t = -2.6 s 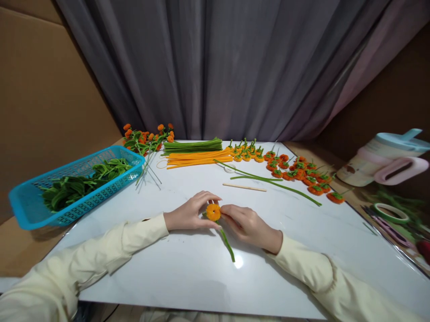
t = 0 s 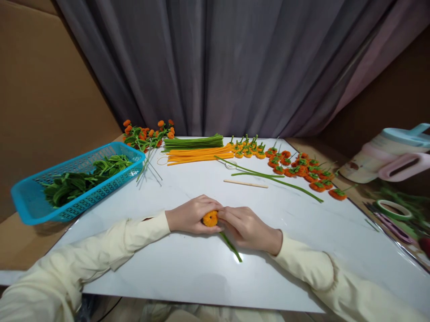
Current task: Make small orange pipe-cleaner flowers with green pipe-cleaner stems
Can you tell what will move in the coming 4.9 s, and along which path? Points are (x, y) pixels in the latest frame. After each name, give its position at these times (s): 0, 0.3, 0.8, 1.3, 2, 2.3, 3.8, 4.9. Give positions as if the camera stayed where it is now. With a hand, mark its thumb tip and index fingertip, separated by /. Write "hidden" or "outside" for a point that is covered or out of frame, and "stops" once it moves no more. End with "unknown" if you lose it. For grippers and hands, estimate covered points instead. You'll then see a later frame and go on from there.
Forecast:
orange pipe-cleaner flower with green stem: (210, 219) (210, 219) (210, 220) (210, 220) (211, 220) (211, 219) (214, 214) (216, 211)
right hand: (224, 223)/(216, 221) (225, 223)/(216, 221) (225, 223)/(216, 222) (225, 222)/(218, 221) (226, 222)/(217, 222) (226, 222)/(218, 222) (228, 218)/(222, 219) (231, 215)/(223, 216)

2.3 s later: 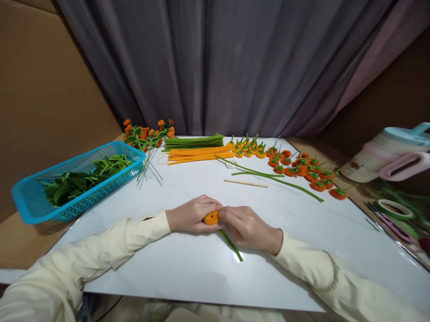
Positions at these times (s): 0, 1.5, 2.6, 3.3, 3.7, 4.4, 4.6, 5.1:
orange pipe-cleaner flower with green stem: (212, 218) (214, 213) (216, 211) (217, 181) stops
left hand: (221, 229)/(225, 214) (221, 224)/(226, 207) (221, 220)/(224, 205) (225, 189)/(225, 178) (223, 185)/(223, 179) (222, 191)/(226, 174) (222, 188)/(225, 177) (223, 189)/(224, 177)
right hand: (226, 221)/(218, 222) (229, 217)/(222, 219) (231, 214)/(223, 215) (228, 181)/(223, 182) (226, 180)/(221, 181) (228, 179)/(224, 181) stops

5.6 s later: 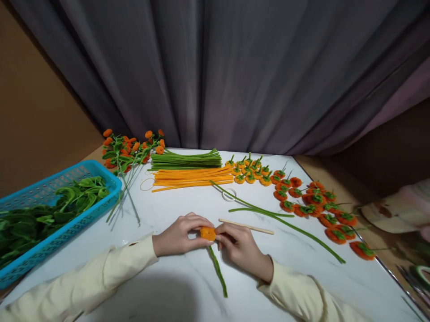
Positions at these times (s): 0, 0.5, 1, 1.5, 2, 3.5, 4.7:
left hand: (211, 244)/(215, 231) (211, 248)/(215, 226) (212, 250)/(219, 236) (210, 245)/(216, 224) (209, 245)/(212, 222) (215, 233)/(219, 229) (215, 232)/(222, 221)
right hand: (217, 234)/(214, 241) (217, 234)/(215, 240) (226, 241)/(216, 246) (222, 236)/(216, 232) (220, 239)/(215, 227) (222, 233)/(215, 229) (225, 234)/(216, 235)

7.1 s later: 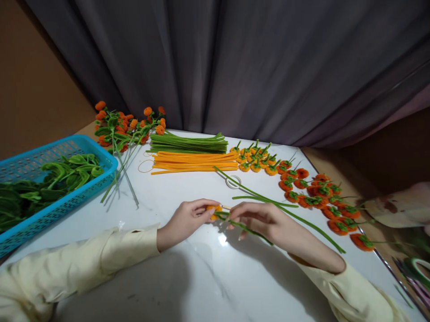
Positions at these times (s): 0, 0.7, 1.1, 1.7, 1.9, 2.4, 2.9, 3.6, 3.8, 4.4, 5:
orange pipe-cleaner flower with green stem: (215, 214) (219, 215) (217, 221) (219, 222) (216, 226) (213, 227) (209, 218) (211, 228) (215, 224) stops
left hand: (219, 211)/(221, 206) (213, 216)/(225, 211) (221, 221)/(228, 217) (223, 221)/(228, 223) (223, 216)/(220, 222) (223, 215)/(217, 223) (216, 198)/(214, 219) (222, 209)/(209, 233) (221, 207)/(220, 233) (223, 222)/(227, 220) (222, 231)/(227, 226)
right hand: (238, 218)/(230, 224) (221, 223)/(222, 225) (226, 229)/(229, 241) (226, 228)/(225, 236) (232, 233)/(224, 235) (238, 234)/(231, 243) (228, 232)/(222, 237) (225, 234)/(218, 241) (228, 233)/(220, 241) (233, 225)/(224, 234) (231, 230)/(220, 236)

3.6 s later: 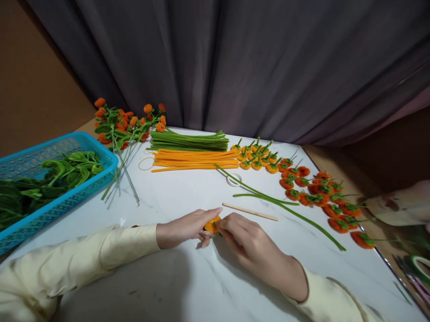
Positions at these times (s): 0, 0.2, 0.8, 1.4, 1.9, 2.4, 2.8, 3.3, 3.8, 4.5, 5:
orange pipe-cleaner flower with green stem: (212, 225) (216, 222) (220, 220) (218, 222) (217, 227) (220, 219) (219, 219) (218, 218) (221, 210) (218, 225) (219, 217)
left hand: (223, 206)/(210, 230) (222, 205)/(222, 230) (225, 219)/(228, 218) (223, 229)/(228, 223) (215, 233)/(223, 233) (225, 217)/(227, 214) (226, 216)/(226, 213) (226, 217)/(226, 214) (223, 210)/(228, 199) (225, 213)/(228, 229) (224, 215)/(233, 214)
right hand: (226, 232)/(219, 238) (230, 230)/(221, 238) (234, 223)/(225, 231) (232, 227)/(221, 233) (232, 229)/(221, 228) (234, 229)/(232, 235) (240, 232)/(232, 236) (236, 236)/(224, 231) (241, 233)/(228, 227) (239, 222)/(226, 228) (241, 219)/(226, 221)

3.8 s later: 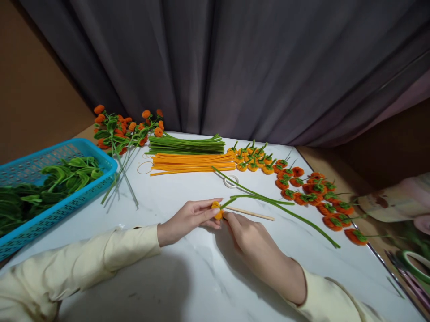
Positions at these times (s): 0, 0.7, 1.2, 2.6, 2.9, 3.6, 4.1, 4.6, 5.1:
orange pipe-cleaner flower with green stem: (218, 211) (214, 225) (216, 218) (216, 218) (217, 223) (215, 226) (217, 227) (216, 225) (219, 220)
left hand: (220, 211)/(224, 200) (221, 213)/(225, 230) (221, 216)/(229, 214) (222, 212)/(221, 217) (223, 214)/(221, 221) (223, 213)/(222, 232) (225, 210)/(225, 232) (225, 216)/(230, 229) (223, 215)/(233, 215)
right hand: (238, 233)/(224, 228) (235, 222)/(223, 228) (236, 219)/(222, 221) (227, 229)/(224, 229) (232, 224)/(221, 230) (248, 248)/(225, 237) (241, 244)/(235, 241) (233, 240)/(227, 234) (234, 230)/(220, 226)

